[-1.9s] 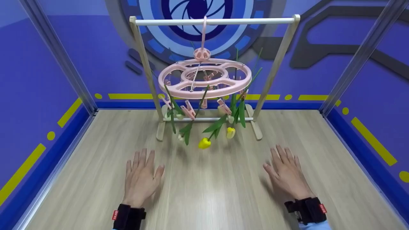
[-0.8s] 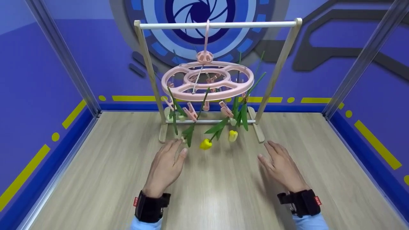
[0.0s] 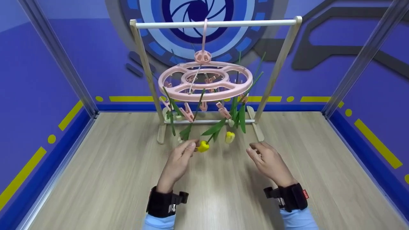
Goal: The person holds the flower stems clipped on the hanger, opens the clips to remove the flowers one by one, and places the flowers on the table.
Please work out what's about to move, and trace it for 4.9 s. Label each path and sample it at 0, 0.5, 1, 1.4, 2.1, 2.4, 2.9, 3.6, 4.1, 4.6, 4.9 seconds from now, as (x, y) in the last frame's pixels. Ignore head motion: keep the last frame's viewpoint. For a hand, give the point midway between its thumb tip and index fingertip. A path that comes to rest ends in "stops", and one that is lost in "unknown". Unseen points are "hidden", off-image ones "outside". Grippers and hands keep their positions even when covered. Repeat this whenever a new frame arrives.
left hand: (199, 144) (207, 140) (214, 129) (216, 125) (223, 111) (225, 111) (227, 114) (221, 123) (214, 124) stops
right hand: (249, 150) (245, 147) (242, 142) (239, 135) (229, 129) (228, 129) (227, 130) (222, 135) (223, 139) stops

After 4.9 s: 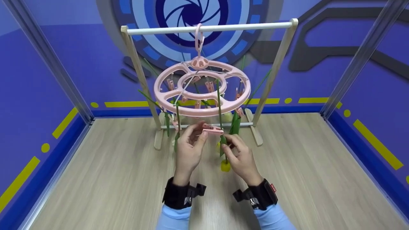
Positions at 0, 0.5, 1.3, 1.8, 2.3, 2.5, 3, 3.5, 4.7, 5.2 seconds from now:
yellow tulip: (222, 136) (222, 136) (221, 136) (222, 136) (223, 135) (224, 135) (226, 135) (229, 133) (263, 138) (277, 140)
left hand: (208, 129) (208, 129) (205, 128) (205, 130) (205, 130) (204, 130) (204, 129) (200, 126) (204, 142) (212, 151)
right hand: (223, 143) (224, 142) (225, 145) (226, 145) (228, 145) (229, 145) (230, 145) (235, 144) (265, 148) (279, 149)

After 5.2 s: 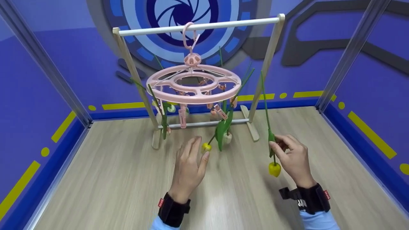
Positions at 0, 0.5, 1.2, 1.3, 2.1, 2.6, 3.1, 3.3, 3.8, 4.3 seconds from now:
yellow tulip: (270, 134) (279, 138) (280, 149) (280, 150) (282, 156) (282, 157) (282, 158) stops
left hand: (207, 147) (213, 151) (216, 152) (216, 153) (223, 157) (225, 161) stops
right hand: (273, 143) (281, 147) (283, 154) (284, 155) (288, 157) (289, 159) (286, 162) (286, 161) (279, 168) (281, 170)

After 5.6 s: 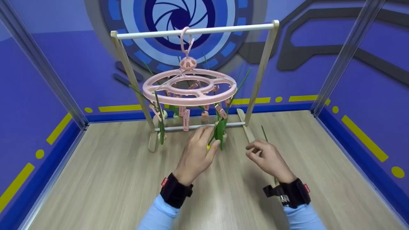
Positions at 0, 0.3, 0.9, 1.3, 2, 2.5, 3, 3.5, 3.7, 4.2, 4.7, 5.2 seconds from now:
pale yellow tulip: (220, 126) (220, 126) (220, 126) (223, 126) (224, 127) (223, 130) (220, 135) (216, 137) (216, 138) (214, 137) stops
left hand: (220, 136) (220, 124) (224, 109) (226, 109) (224, 109) (221, 112) (211, 118) (204, 123) (203, 125) (199, 129) (198, 133) (195, 133)
right hand: (248, 153) (239, 144) (229, 128) (226, 124) (224, 130) (224, 136) (222, 142) (220, 145) stops

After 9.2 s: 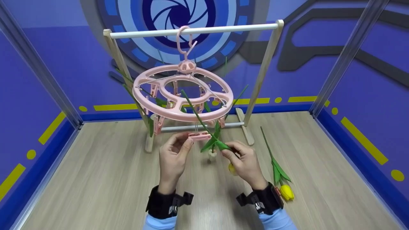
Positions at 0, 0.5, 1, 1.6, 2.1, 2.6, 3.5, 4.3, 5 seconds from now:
pale yellow tulip: (215, 141) (216, 139) (220, 139) (227, 138) (240, 137) (250, 134) (275, 140) (272, 149) (267, 155)
left hand: (193, 138) (192, 137) (190, 136) (188, 134) (193, 137) (193, 141) (193, 147) (203, 153) (211, 160)
right hand: (224, 152) (225, 151) (229, 151) (234, 149) (244, 146) (253, 143) (275, 149) (273, 157) (271, 163)

